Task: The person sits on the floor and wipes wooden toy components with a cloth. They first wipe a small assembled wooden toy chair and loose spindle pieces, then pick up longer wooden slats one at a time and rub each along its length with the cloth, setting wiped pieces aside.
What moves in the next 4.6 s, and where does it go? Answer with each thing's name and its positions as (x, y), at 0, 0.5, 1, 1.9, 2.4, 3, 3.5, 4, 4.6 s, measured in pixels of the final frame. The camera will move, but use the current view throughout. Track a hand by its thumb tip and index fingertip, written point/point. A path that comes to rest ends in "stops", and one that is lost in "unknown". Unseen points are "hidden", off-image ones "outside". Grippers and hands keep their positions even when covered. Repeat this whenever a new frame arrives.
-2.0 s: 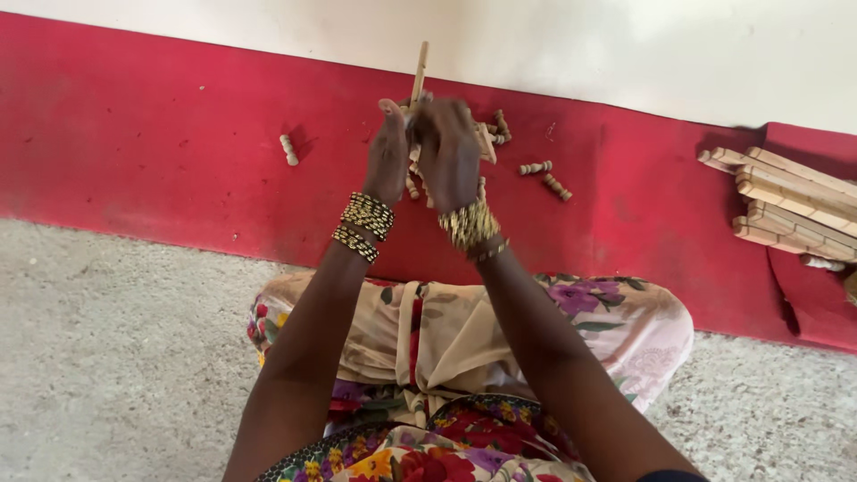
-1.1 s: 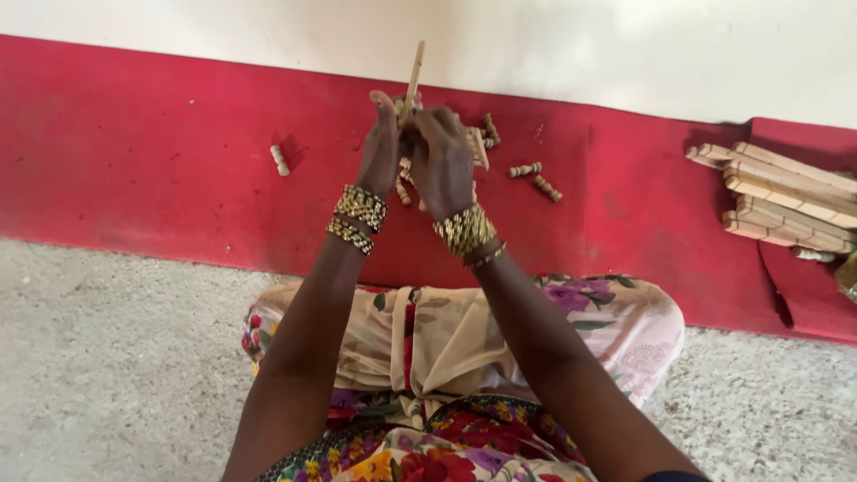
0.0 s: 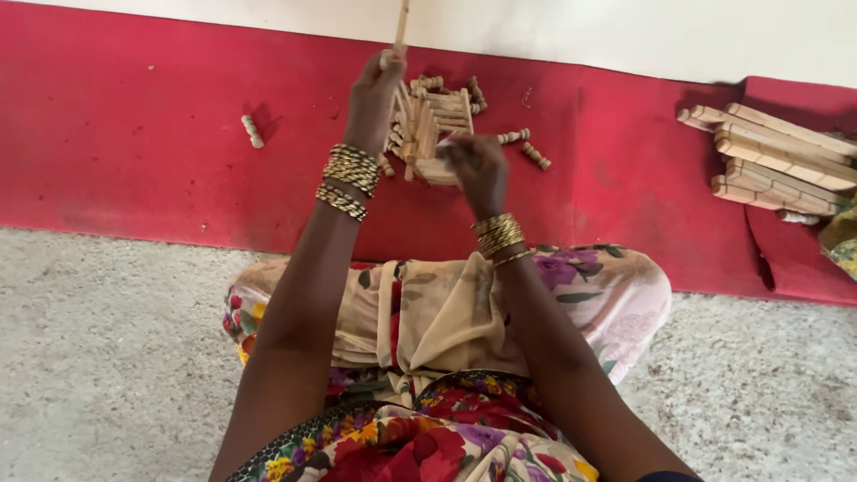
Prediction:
small grey-white cloth: (449, 141) (445, 153) (456, 179) (446, 156) (454, 189) (463, 116) (455, 110) (438, 152) (425, 155)
left hand: (400, 54)/(409, 61) (443, 163)/(435, 132) (442, 156)/(443, 149) (436, 158)/(440, 155) (451, 167)/(461, 144) (449, 169)/(447, 158) (449, 170)/(446, 156) (452, 157)/(453, 152) (431, 152)/(399, 133)
right hand: (451, 146)/(452, 138) (447, 152)/(445, 137) (452, 153)/(451, 143) (445, 145)/(447, 137) (456, 168)/(455, 162) (466, 100)/(467, 90) (461, 92)/(464, 80) (436, 137)/(431, 133) (415, 155)/(416, 142)

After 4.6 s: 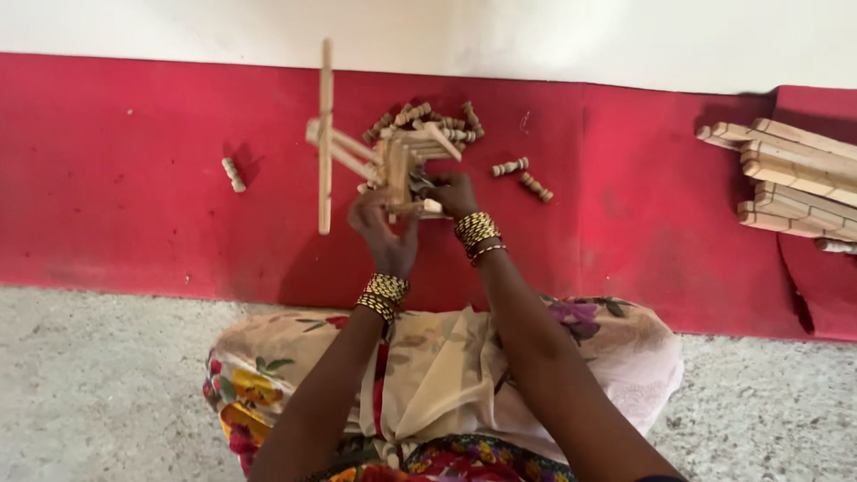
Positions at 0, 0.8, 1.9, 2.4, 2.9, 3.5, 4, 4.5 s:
wooden toy cart with railings and long yoke: (396, 167) (399, 154) (411, 159) (412, 162) (408, 154) (395, 168) (366, 179) (321, 126)
small grey-white cloth: (420, 183) (405, 167) (425, 176) (432, 191) (424, 176) (436, 167) (408, 182) (349, 131)
left hand: (421, 188)/(386, 170) (432, 179)/(388, 131) (431, 183)/(399, 149) (429, 183)/(392, 138) (432, 176)/(392, 134) (369, 148)/(369, 140) (339, 175)/(357, 175) (301, 144)/(299, 126)
right hand: (409, 184)/(410, 169) (403, 170)/(394, 151) (421, 164)/(420, 158) (427, 184)/(422, 178) (410, 172)/(404, 164) (429, 185)/(431, 189) (410, 197)/(403, 178) (348, 133)/(348, 125)

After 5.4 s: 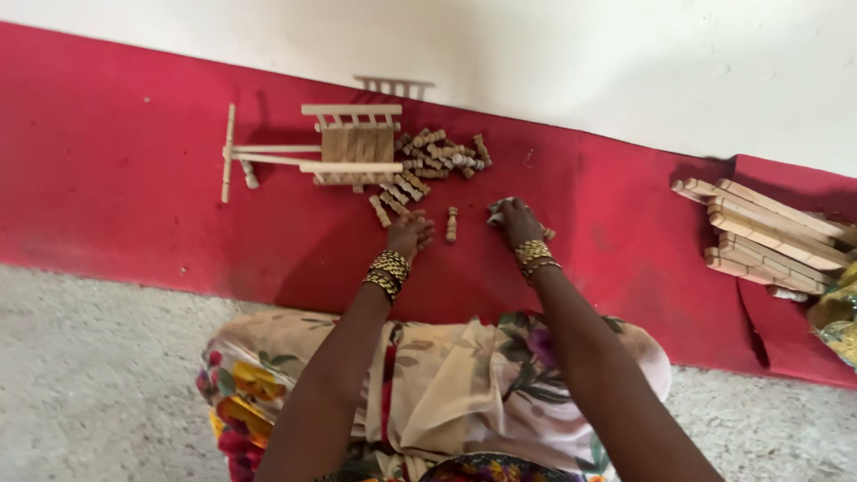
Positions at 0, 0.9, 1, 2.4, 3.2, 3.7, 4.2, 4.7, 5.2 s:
small grey-white cloth: (499, 210) (447, 204) (456, 217) (457, 198) (528, 205) (427, 232) (441, 217) (437, 222) (446, 209)
pale turned wooden spindle: hidden (426, 221) (434, 225) (442, 218) (392, 219) stops
brown turned wooden spindle: (546, 233) (546, 233) (546, 233) (546, 233) (534, 220) (419, 237) (422, 234) stops
left hand: (430, 204)/(431, 196) (436, 200)/(436, 191) (445, 204)/(444, 196) (443, 205)/(447, 195) (398, 203)/(388, 187) (425, 215)/(425, 199) (420, 210)/(419, 210) (432, 218)/(425, 205) (425, 210)/(429, 207)
right hand: (487, 209)/(490, 194) (443, 203)/(445, 188) (446, 211)/(439, 192) (459, 187)/(461, 173) (516, 203)/(536, 181) (432, 231)/(422, 202) (429, 204)/(426, 195) (428, 212)/(425, 202) (441, 200)/(449, 180)

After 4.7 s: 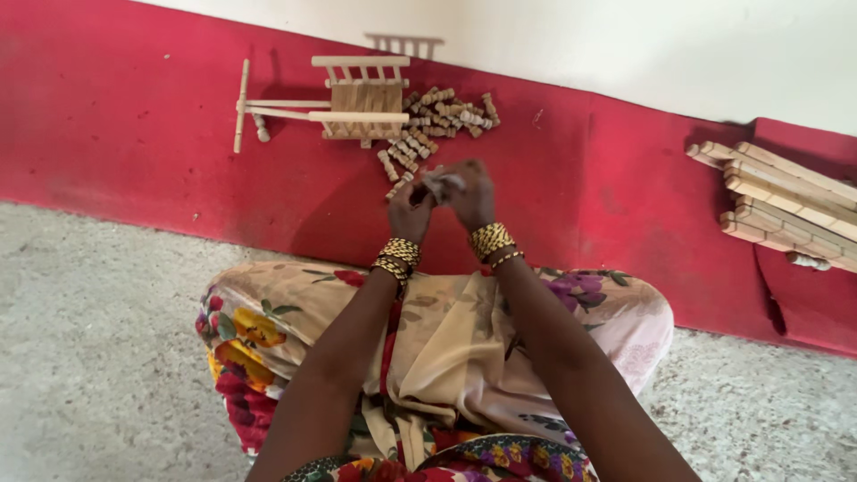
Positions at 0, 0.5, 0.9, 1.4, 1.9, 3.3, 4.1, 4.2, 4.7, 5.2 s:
small grey-white cloth: (445, 183) (453, 171) (449, 173) (459, 167) (445, 184) (452, 178) (434, 183) (452, 175) (437, 182) hidden
brown turned wooden spindle: (426, 189) (431, 191) (436, 190) (439, 172) (421, 168) (427, 187) (418, 190) (422, 183) (427, 178) hidden
left hand: (440, 181)/(433, 169) (433, 174)/(438, 172) (434, 173)/(445, 186) (438, 170)/(439, 163) (429, 160)/(429, 150) (423, 177)/(426, 172) (423, 177)/(427, 167) (429, 172)/(434, 166) (436, 178)/(431, 166) (401, 159)/(370, 143)
right hand: (435, 173)/(432, 162) (448, 161)/(457, 141) (448, 161)/(444, 146) (465, 150)/(461, 136) (431, 176)/(429, 167) (444, 171)/(441, 166) (428, 175)/(432, 161) (449, 167)/(456, 161) (428, 168)/(426, 159) (525, 168)/(543, 152)

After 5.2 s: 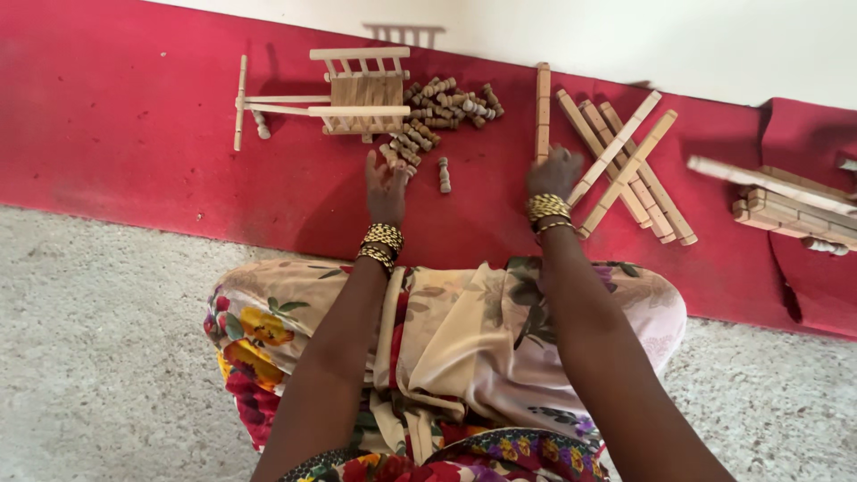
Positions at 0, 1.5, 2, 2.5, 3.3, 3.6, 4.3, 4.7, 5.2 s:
small grey-white cloth: hidden (494, 113) (455, 118) (399, 150) (543, 40) (445, 90) (423, 122) (533, 48) (420, 112)
long grooved wooden slat: (542, 137) (447, 112) (464, 148) (476, 81) (517, 109) (499, 66) (465, 46) (500, 140) (469, 53)
left hand: (403, 152)/(371, 136) (414, 165)/(429, 172) (416, 200)/(433, 204) (429, 179)/(422, 152) (427, 181)/(431, 146) (418, 154)/(415, 124) (396, 104)/(428, 124) (411, 191)/(431, 233) (419, 128)/(430, 134)
right hand: (530, 157)/(548, 139) (488, 108)/(487, 88) (473, 125)/(453, 114) (433, 143)/(422, 139) (548, 35)/(544, 17) (463, 105)/(456, 96) (446, 123)/(441, 108) (545, 44)/(537, 23) (439, 113)/(422, 99)

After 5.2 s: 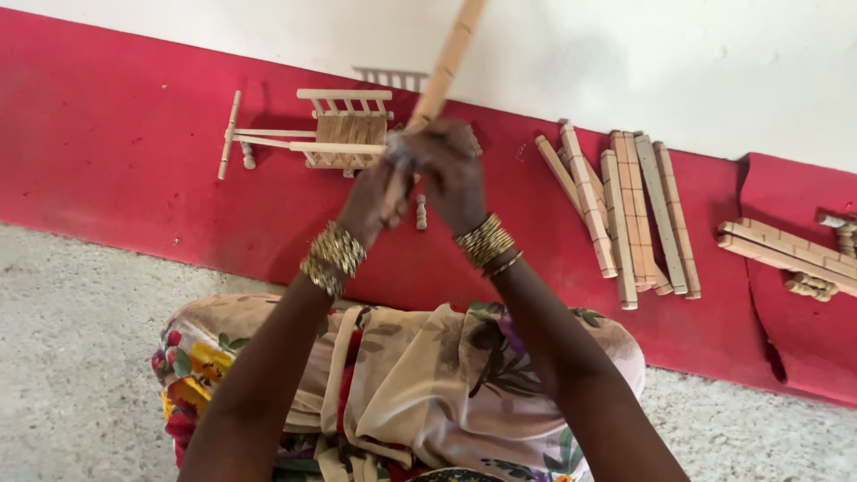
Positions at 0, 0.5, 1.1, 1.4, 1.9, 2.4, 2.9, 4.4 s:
small grey-white cloth: (402, 151) (402, 160) (530, 109) (464, 133) (432, 151) (397, 169) (369, 154) (356, 170)
long grooved wooden slat: (431, 102) (432, 109) (449, 179) (439, 180) (419, 165) (388, 177) (406, 166) (408, 98)
left hand: (402, 166)/(414, 172) (414, 199)/(406, 197) (401, 258)/(397, 238) (423, 189)/(406, 146) (396, 166)/(394, 145) (393, 180)/(373, 159) (365, 169)/(362, 164) (347, 155)/(380, 178)
right hand: (421, 153)/(402, 139) (423, 170)/(408, 155) (537, 115)/(534, 90) (487, 115)/(470, 109) (440, 146)/(432, 124) (412, 176)/(409, 161) (379, 173)/(378, 156) (390, 177)/(378, 166)

